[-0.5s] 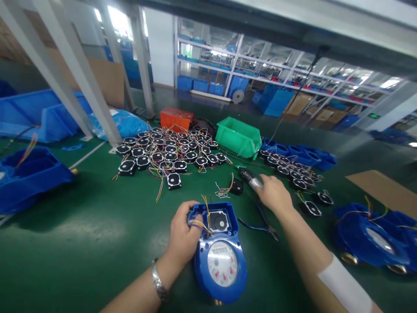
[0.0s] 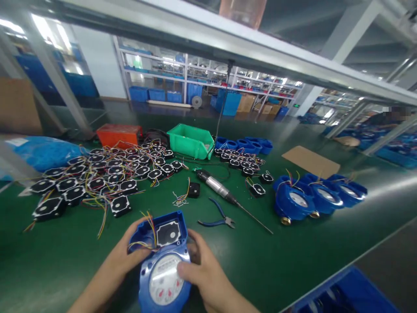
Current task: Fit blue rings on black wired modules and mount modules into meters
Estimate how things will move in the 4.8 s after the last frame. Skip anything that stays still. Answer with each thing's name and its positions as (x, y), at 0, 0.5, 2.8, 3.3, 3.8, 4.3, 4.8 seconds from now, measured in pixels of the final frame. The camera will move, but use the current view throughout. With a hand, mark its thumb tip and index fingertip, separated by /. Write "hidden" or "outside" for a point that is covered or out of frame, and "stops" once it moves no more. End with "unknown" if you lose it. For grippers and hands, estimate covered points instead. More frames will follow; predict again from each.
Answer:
blue water meter with white dial: (164, 265) (190, 242) hidden hidden (191, 239) (186, 238) (185, 241)
left hand: (152, 238)/(151, 218) (182, 231)/(183, 215) unknown
right hand: (178, 267)/(185, 231) (205, 230)/(199, 217) unknown

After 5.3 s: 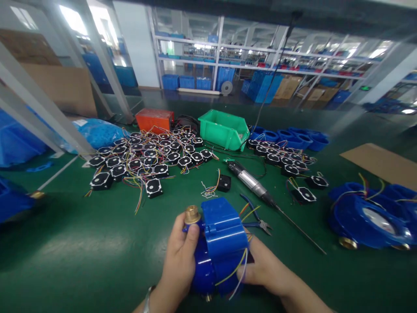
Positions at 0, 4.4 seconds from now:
blue water meter with white dial: (12, 200) (55, 282)
blue-handled pliers: (258, 221) (233, 215)
left hand: (195, 220)/(195, 211) (61, 269)/(51, 255)
right hand: (240, 270)/(224, 216) (233, 218)/(238, 194)

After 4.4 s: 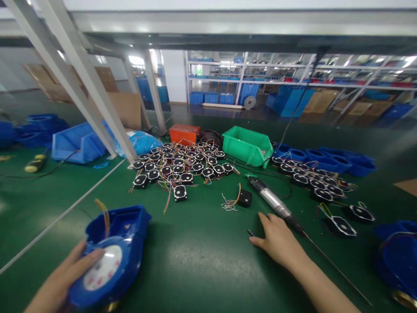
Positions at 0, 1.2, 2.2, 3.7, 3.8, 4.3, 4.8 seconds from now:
blue water meter with white dial: (111, 256) (231, 277) stops
blue-handled pliers: (253, 234) (235, 218) (234, 220) hidden hidden hidden (285, 252)
black wired module: (180, 192) (180, 192) (180, 192) (192, 197) (193, 197) (195, 194) (235, 190)
left hand: (115, 248)/(106, 235) (224, 257)/(215, 221) (223, 256)/(215, 221) (185, 202)/(185, 197) (185, 203)/(185, 197) (188, 199)/(183, 194) (223, 239)/(219, 218)
right hand: (253, 236)/(259, 213) (244, 231)/(240, 198) (236, 230)/(237, 201) (225, 199)/(224, 194) (210, 198)/(212, 193) (200, 197)/(203, 192) (240, 199)/(242, 190)

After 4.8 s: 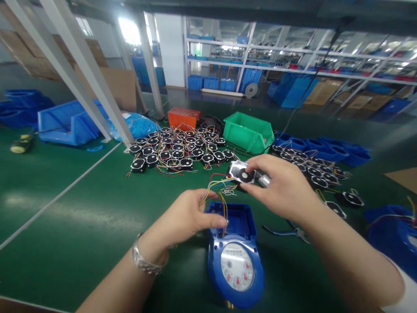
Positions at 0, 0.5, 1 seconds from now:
black wired module: (242, 172) (248, 208) (241, 221)
left hand: (228, 219)/(222, 200) (224, 223)/(220, 237) (217, 236)/(211, 244)
right hand: (245, 182)/(247, 173) (248, 220)/(242, 203) (243, 231)/(232, 217)

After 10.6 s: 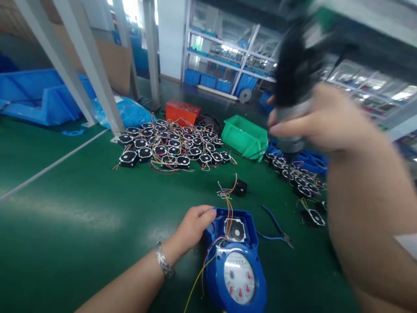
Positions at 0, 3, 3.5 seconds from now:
blue water meter with white dial: (235, 263) (225, 209) hidden
black and silver electric screwdriver: (295, 96) (230, 169) (230, 169)

